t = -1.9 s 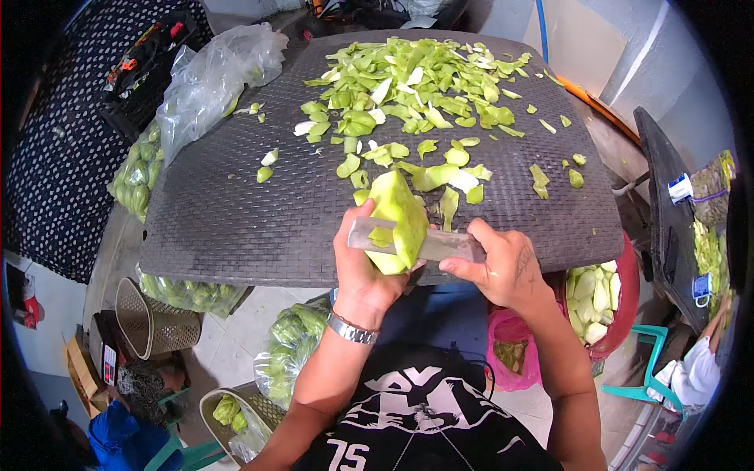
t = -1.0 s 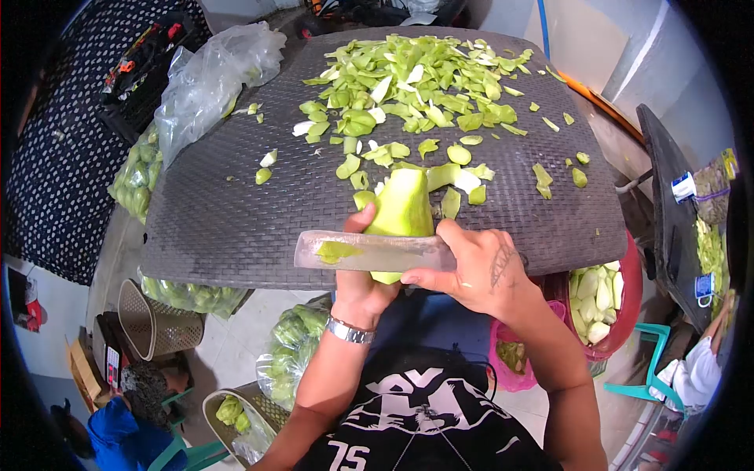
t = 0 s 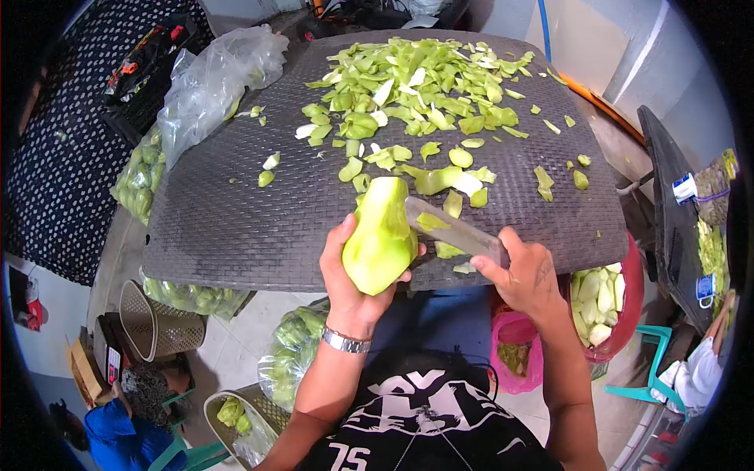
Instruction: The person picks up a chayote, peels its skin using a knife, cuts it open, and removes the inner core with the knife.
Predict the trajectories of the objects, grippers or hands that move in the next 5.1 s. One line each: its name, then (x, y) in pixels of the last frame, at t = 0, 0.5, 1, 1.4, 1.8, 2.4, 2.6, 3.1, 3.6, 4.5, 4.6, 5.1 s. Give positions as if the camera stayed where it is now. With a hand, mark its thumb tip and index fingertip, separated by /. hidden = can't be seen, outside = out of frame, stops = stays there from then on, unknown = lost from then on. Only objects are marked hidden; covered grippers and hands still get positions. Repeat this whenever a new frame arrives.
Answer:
green chayote: (381, 237) (405, 259) (383, 235) (403, 235) (404, 256) (407, 235) (410, 228) (417, 236) (414, 235) (415, 243) (412, 261) (412, 268)
wide-bladed kitchen knife: (459, 233) (415, 240) (437, 197) (389, 280) (421, 244) (470, 161) (406, 269) (396, 292) (411, 278) (395, 292) (417, 264) (432, 235)
left hand: (342, 216)/(389, 203) (367, 237)/(403, 226) (342, 213)/(384, 204) (367, 228)/(410, 215) (372, 240)/(409, 228) (353, 216)/(400, 208) (370, 216)/(417, 213) (378, 218)/(424, 213) (372, 220)/(418, 213) (368, 228)/(413, 216) (378, 240)/(408, 225) (382, 241)/(432, 235)
right hand: (472, 264)/(506, 255) (436, 266)/(476, 242) (459, 233)/(487, 242) (409, 303)/(455, 262) (443, 269)/(479, 247) (496, 203)/(520, 225) (435, 297)/(472, 267) (424, 317)/(464, 268) (437, 305)/(475, 270) (426, 307)/(464, 263) (443, 287)/(480, 246) (452, 262)/(487, 239)

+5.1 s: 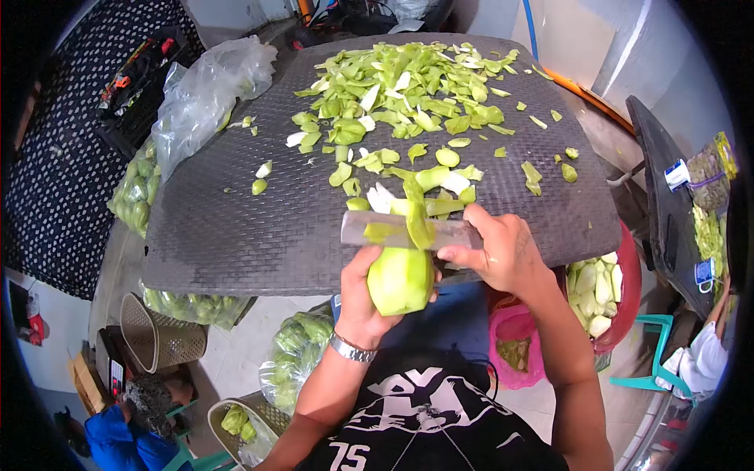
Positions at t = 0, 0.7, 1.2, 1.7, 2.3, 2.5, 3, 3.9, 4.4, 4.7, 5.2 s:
green chayote: (402, 266) (390, 242) (397, 243) (392, 243) (384, 242) (388, 237) (388, 245) (391, 254) (404, 253) (395, 254) (414, 271)
wide-bladed kitchen knife: (419, 233) (401, 213) (376, 289) (384, 290) (406, 250) (379, 285) (390, 298) (405, 284) (398, 286) (401, 286) (406, 276)
left hand: (371, 241)/(420, 233) (352, 215)/(392, 204) (365, 224)/(405, 215) (357, 230)/(400, 217) (354, 220)/(394, 210) (354, 217)/(393, 207) (354, 225)/(394, 209) (356, 242)/(398, 224) (367, 242)/(405, 222) (356, 242)/(400, 220) (354, 260)/(410, 245)
right hand: (440, 258)/(474, 235) (398, 276)/(427, 235) (401, 332)/(435, 217) (413, 318)/(433, 212) (429, 285)/(460, 262) (403, 311)/(437, 271) (413, 323)/(447, 273) (428, 307)/(461, 271) (420, 312)/(450, 273) (423, 311)/(458, 274) (431, 305)/(462, 271)

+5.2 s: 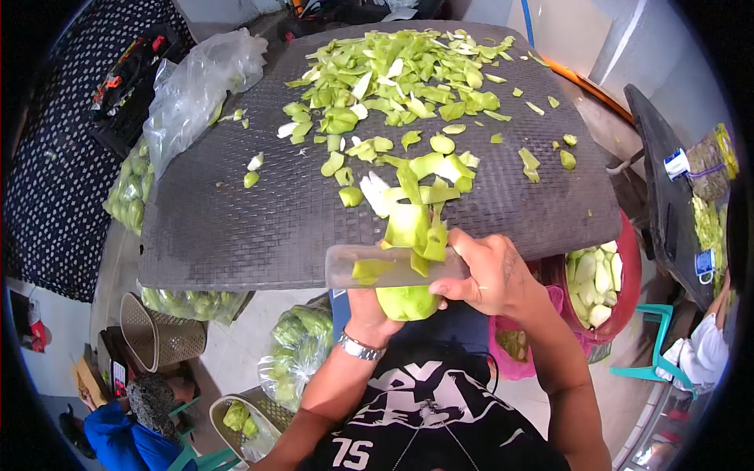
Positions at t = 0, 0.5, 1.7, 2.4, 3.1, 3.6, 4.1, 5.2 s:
green chayote: (409, 261) (390, 265) (365, 243) (380, 255) (379, 227) (380, 232) (386, 232) (388, 240)
wide-bladed kitchen knife: (401, 266) (423, 210) (414, 266) (400, 215) (367, 279) (389, 255) (370, 282) (390, 252)
left hand: (347, 251)/(404, 234) (347, 240)/(406, 225) (332, 222)/(375, 206) (338, 239)/(380, 211) (346, 210)/(386, 198) (337, 214)/(382, 198) (353, 211)/(394, 200) (339, 228)/(390, 208)
right hand: (426, 297)/(459, 260) (440, 230)/(477, 222) (428, 291)/(470, 251) (425, 248)/(461, 245) (392, 308)/(426, 240) (416, 283)/(450, 251) (398, 306)/(438, 264) (414, 275)/(453, 237)

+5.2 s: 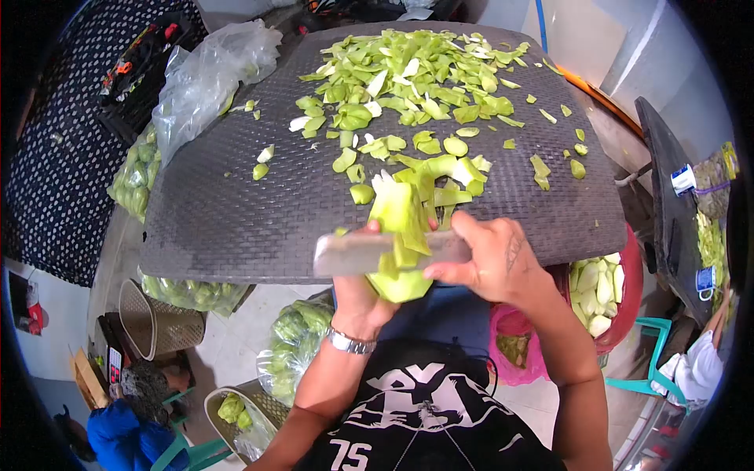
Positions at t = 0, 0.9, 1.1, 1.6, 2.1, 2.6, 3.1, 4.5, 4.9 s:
green chayote: (399, 240) (377, 229) (386, 232) (376, 239) (396, 251) (384, 236) (390, 250) (399, 260) (401, 270)
wide-bladed kitchen knife: (401, 252) (381, 266) (376, 283) (423, 238) (431, 217) (401, 216) (408, 245) (399, 271) (412, 270)
left hand: (350, 225)/(402, 208) (342, 217)/(380, 204) (353, 215)/(386, 204) (341, 214)/(378, 203) (359, 221)/(403, 215) (346, 209)/(387, 199) (353, 223)/(394, 212) (354, 248)/(409, 238) (361, 264)/(416, 243)
right hand: (424, 276)/(464, 241) (411, 289)/(454, 263) (402, 309)/(448, 267) (446, 261)/(482, 237) (453, 237)/(486, 223) (434, 244)/(474, 238) (431, 267)/(474, 232) (428, 294)/(466, 254) (439, 297)/(474, 256)

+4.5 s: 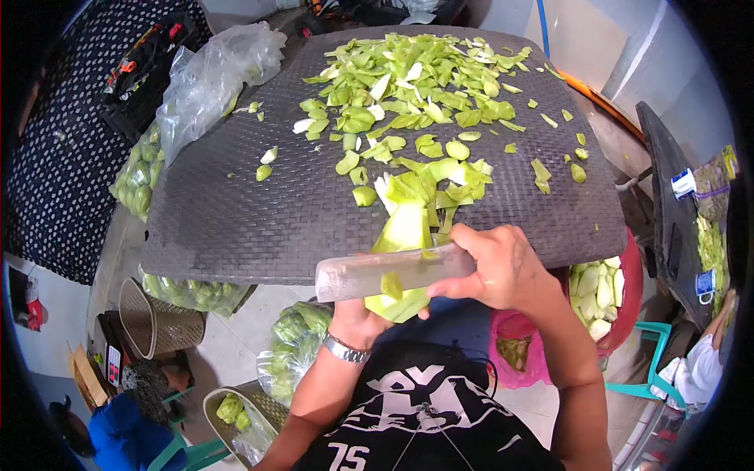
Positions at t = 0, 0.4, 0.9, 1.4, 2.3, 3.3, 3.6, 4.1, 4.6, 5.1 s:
green chayote: (401, 261) (402, 271) (399, 256) (385, 122) (387, 127) (370, 120) (373, 123) (376, 127) (382, 130) (383, 143)
wide-bladed kitchen knife: (401, 272) (413, 271) (473, 137) (416, 71) (447, 67) (357, 140) (357, 144) (355, 144) (358, 142) (359, 155)
left hand: (357, 249)/(411, 240) (363, 265)/(417, 245) (369, 242)/(410, 221) (358, 92)/(391, 91) (366, 86)/(388, 93) (346, 93)/(366, 90) (349, 95)/(374, 96) (353, 99)/(379, 102) (352, 98)/(380, 98) (349, 99)/(365, 98)
right hand: (429, 295)/(467, 256) (440, 298)/(475, 258) (501, 163)/(517, 199) (408, 116)/(419, 121) (441, 105)/(458, 95) (376, 166)/(402, 109) (377, 166)/(400, 110) (379, 164)/(397, 114) (384, 164)/(399, 107) (392, 184)/(413, 111)

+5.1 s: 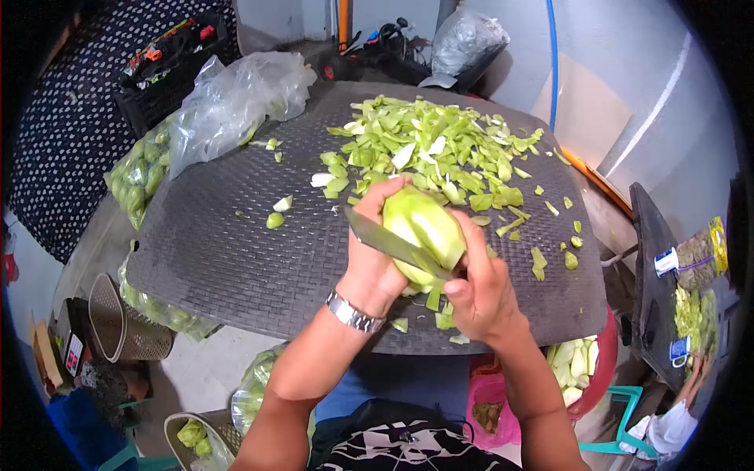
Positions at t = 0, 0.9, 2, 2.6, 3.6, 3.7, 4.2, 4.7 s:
green chayote: (423, 238) (425, 301) (443, 294) (447, 310) (456, 300) (457, 298) (454, 292) (454, 288)
wide-bladed kitchen knife: (403, 248) (409, 303) (451, 284) (462, 316) (470, 303) (473, 299) (463, 291) (464, 288)
left hand: (394, 183)/(408, 183) (367, 310)/(360, 254) (404, 203)/(407, 189) (495, 290)/(503, 256) (469, 284)/(475, 260) (466, 287)/(471, 257) (451, 292)/(445, 256) (457, 294)/(440, 260)
right hand: (436, 289)/(455, 210) (437, 332)/(448, 304) (450, 346)/(461, 335) (452, 344)/(462, 343) (482, 338)/(486, 319) (490, 329)/(492, 309) (492, 311)/(491, 294) (488, 312)/(493, 295)

